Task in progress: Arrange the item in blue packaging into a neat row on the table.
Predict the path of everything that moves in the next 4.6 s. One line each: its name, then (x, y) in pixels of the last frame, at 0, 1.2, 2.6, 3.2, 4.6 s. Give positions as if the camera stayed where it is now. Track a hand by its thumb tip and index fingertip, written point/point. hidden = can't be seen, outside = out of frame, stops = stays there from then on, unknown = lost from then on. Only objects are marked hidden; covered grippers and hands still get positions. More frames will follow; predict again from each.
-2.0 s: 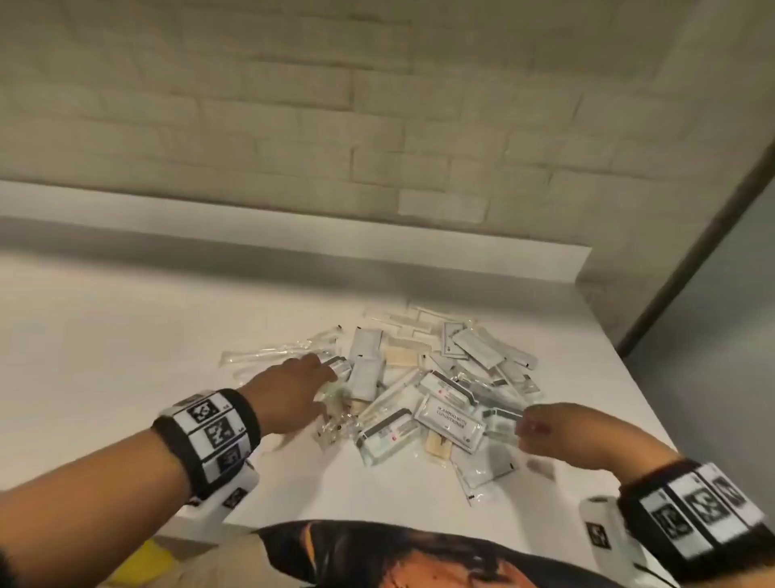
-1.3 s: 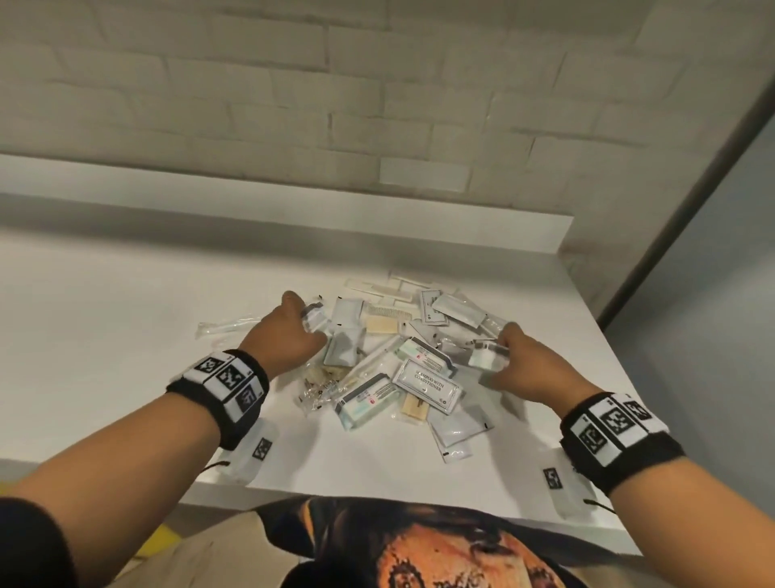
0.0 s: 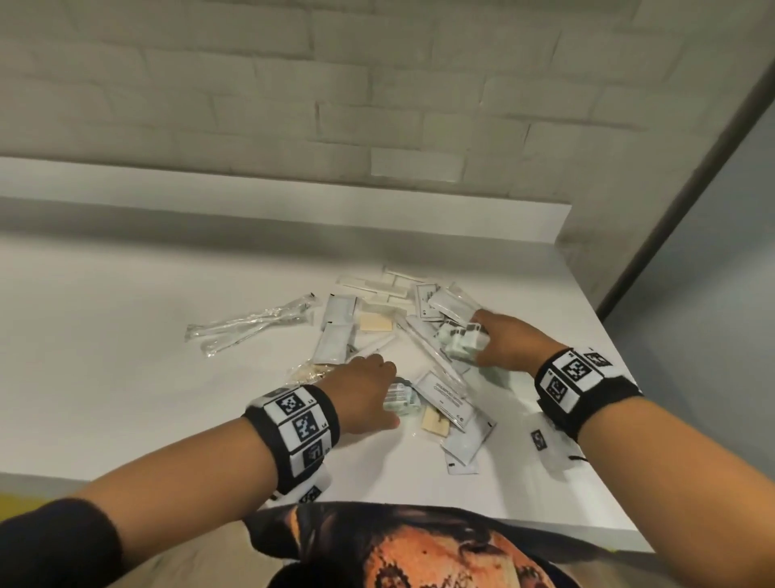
teal wet wipes pack: (401, 398) (220, 298) (228, 344) (209, 350) (208, 359)
teal wet wipes pack: hidden hidden (262, 324) (259, 326) (230, 319)
left hand: (401, 414)/(391, 373) (227, 308)/(205, 302) (204, 340)/(221, 326) (198, 342)/(183, 345) (193, 343)/(185, 339)
right hand: (473, 359)/(470, 328) (234, 349)/(240, 320) (268, 312)/(256, 299) (281, 302)/(284, 310) (238, 304)/(223, 297)

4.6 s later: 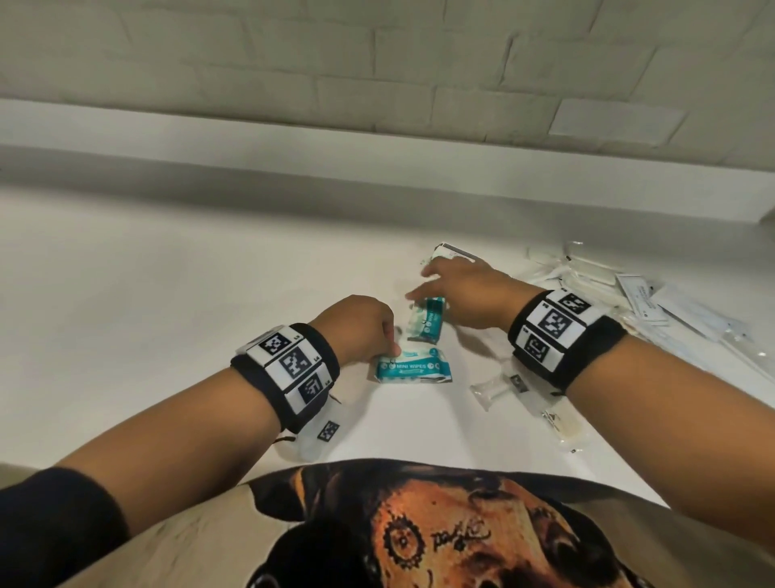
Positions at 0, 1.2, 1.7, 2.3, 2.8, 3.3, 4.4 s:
teal wet wipes pack: (426, 319) (417, 342) stops
teal wet wipes pack: hidden (414, 299) (420, 313) (430, 314) (435, 315) stops
teal wet wipes pack: (449, 255) (449, 255) (436, 258) (433, 290) (436, 295) stops
teal wet wipes pack: hidden hidden hidden hidden (511, 299) (498, 304) (425, 274)
left hand: (399, 349)/(388, 345) (397, 325)/(392, 318) (401, 310)/(405, 298) (412, 312)/(413, 309) (423, 305)/(424, 289) (420, 320)/(421, 293) (419, 316)/(423, 292)
right hand: (437, 302)/(410, 290) (427, 300)/(426, 288) (447, 273)/(443, 256) (431, 267)/(438, 270) (495, 247)/(486, 244) (497, 293)/(505, 295) (446, 276)/(423, 265)

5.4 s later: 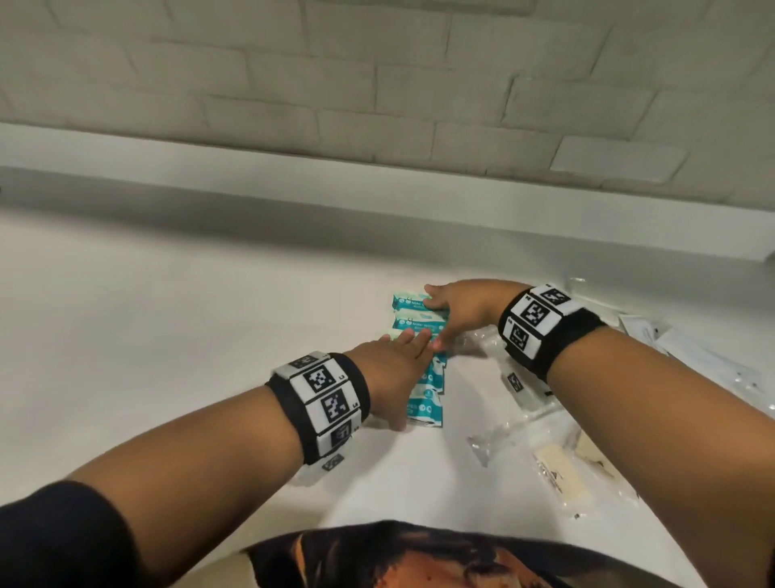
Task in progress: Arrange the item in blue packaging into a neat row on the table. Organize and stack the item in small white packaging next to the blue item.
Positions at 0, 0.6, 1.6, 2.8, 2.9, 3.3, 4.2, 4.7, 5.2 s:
teal wet wipes pack: (423, 409) (431, 303) (413, 285) (411, 278) (412, 278) (413, 280) (413, 286) (432, 263) (414, 278)
teal wet wipes pack: (431, 378) (436, 284) (417, 265) (415, 257) (415, 258) (416, 260) (424, 261) (420, 261) (417, 260)
teal wet wipes pack: (437, 355) hidden (420, 243) (416, 235) (416, 236) (418, 241) (432, 250) (433, 240) (420, 245)
teal wet wipes pack: (418, 324) (418, 244) (422, 228) (417, 217) (418, 218) (419, 223) (425, 229) stops
teal wet wipes pack: (413, 303) (416, 232) (425, 218) stops
left hand: (411, 421)/(437, 335) (419, 305)/(437, 265) (413, 180)/(413, 219) (384, 207)/(418, 230) (385, 209)/(420, 233) (387, 195)/(395, 226) (423, 274)/(424, 237) (446, 273)/(439, 253) (539, 355)/(535, 321)
right hand: (433, 345)/(422, 299) (425, 283)/(425, 223) (441, 208)/(431, 225) (419, 270)/(423, 264) (428, 294)/(435, 262) (435, 261)/(445, 244) (429, 214)/(430, 233) (491, 279)/(486, 262) (647, 408)/(634, 362)

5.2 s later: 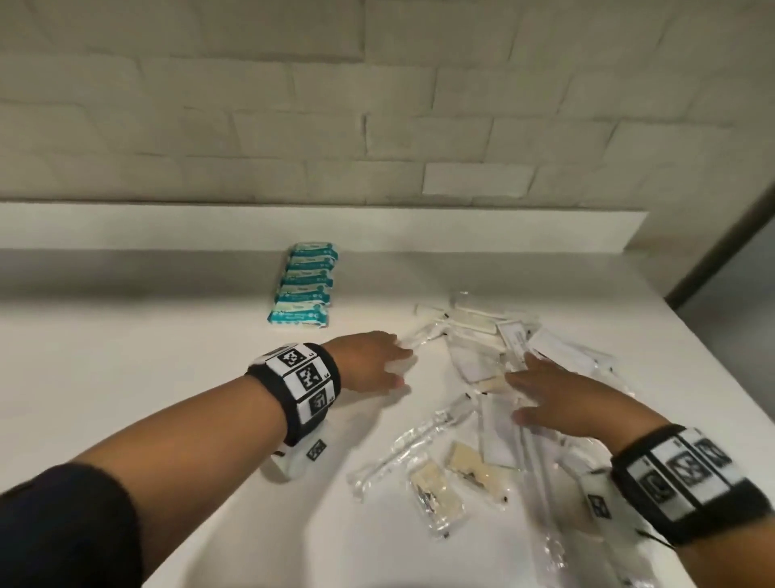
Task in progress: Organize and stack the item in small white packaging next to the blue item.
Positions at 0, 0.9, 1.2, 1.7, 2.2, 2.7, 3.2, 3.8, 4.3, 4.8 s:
bunch of small white sachets: (563, 352) (559, 345) (549, 330) (520, 329) (552, 358) (587, 448) (580, 438) (483, 337) (389, 347) (361, 339)
left hand: (409, 378)/(411, 343) (450, 375)/(443, 373) (483, 368)/(439, 325) (422, 333)/(420, 330) (496, 466)/(517, 427) (502, 459)/(485, 414) (454, 395)/(429, 363) (459, 343)/(453, 332) (397, 356)/(410, 340) (379, 359)/(389, 326)
right hand: (512, 412)/(504, 367) (568, 365)/(571, 345) (559, 338)/(558, 329) (518, 341)/(523, 338) (556, 389)/(551, 346) (591, 491)/(609, 451) (587, 481)/(591, 427) (489, 344)/(500, 316) (421, 328)/(435, 316) (428, 314)/(401, 296)

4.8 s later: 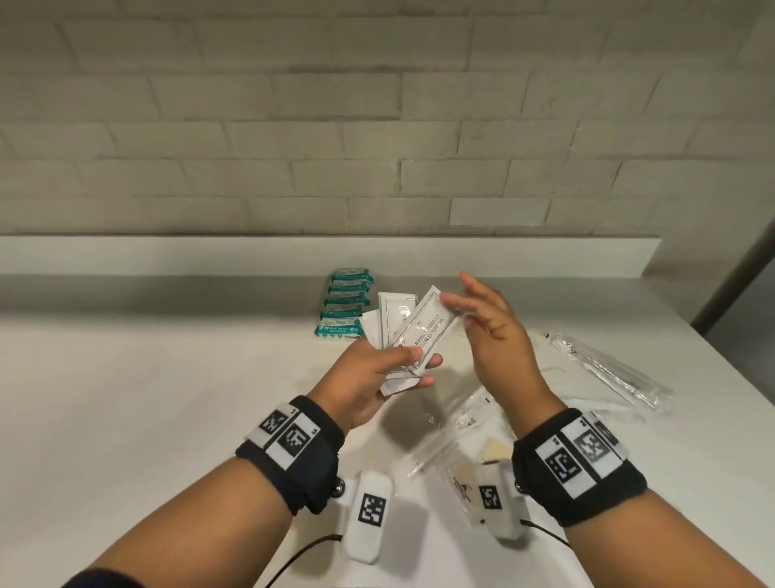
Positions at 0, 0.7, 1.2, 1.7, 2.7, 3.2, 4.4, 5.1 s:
bunch of small white sachets: (406, 337) (465, 338) (538, 316) (520, 325) (548, 311) (530, 321) (479, 325) (473, 331)
left hand: (420, 354)/(428, 327) (480, 356)/(482, 333) (494, 347)/(500, 327) (493, 348)/(500, 324) (481, 319)/(470, 302) (470, 312)/(463, 320) (473, 309)/(506, 301) (471, 271)/(498, 288)
right hand: (461, 318)/(440, 299) (522, 321)/(526, 287) (534, 315)/(538, 288) (519, 321)/(516, 300) (535, 315)/(524, 319) (516, 327)/(510, 312) (481, 318)/(462, 298) (486, 408)/(468, 248)

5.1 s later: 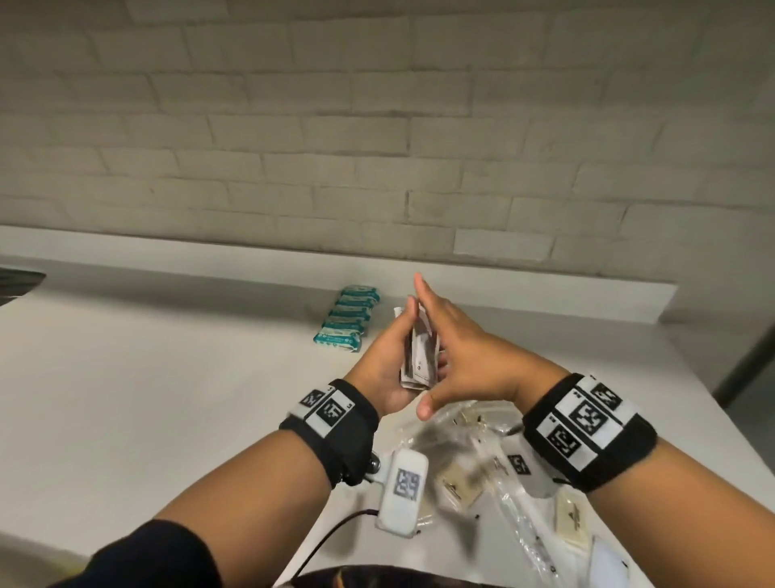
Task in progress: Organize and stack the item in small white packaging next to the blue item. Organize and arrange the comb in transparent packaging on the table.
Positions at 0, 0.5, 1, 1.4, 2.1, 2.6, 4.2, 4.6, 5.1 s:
bunch of small white sachets: (418, 347) (404, 357) (386, 340) (382, 366) (398, 355) (414, 311) (419, 295) stops
left hand: (423, 294)/(456, 313) (414, 295)/(449, 314) (377, 314)/(385, 302) (374, 361)/(374, 339) (385, 362)/(391, 325) (393, 308)/(398, 289) (397, 292)/(394, 292) (423, 326)/(419, 317) (463, 440)/(464, 447)
right hand: (415, 417)/(416, 272) (398, 397)/(390, 271) (375, 379)/(388, 331) (391, 394)/(394, 367) (408, 374)/(405, 341) (431, 311)/(430, 309) (440, 302)/(438, 301) (485, 341)/(479, 334) (562, 431)/(557, 434)

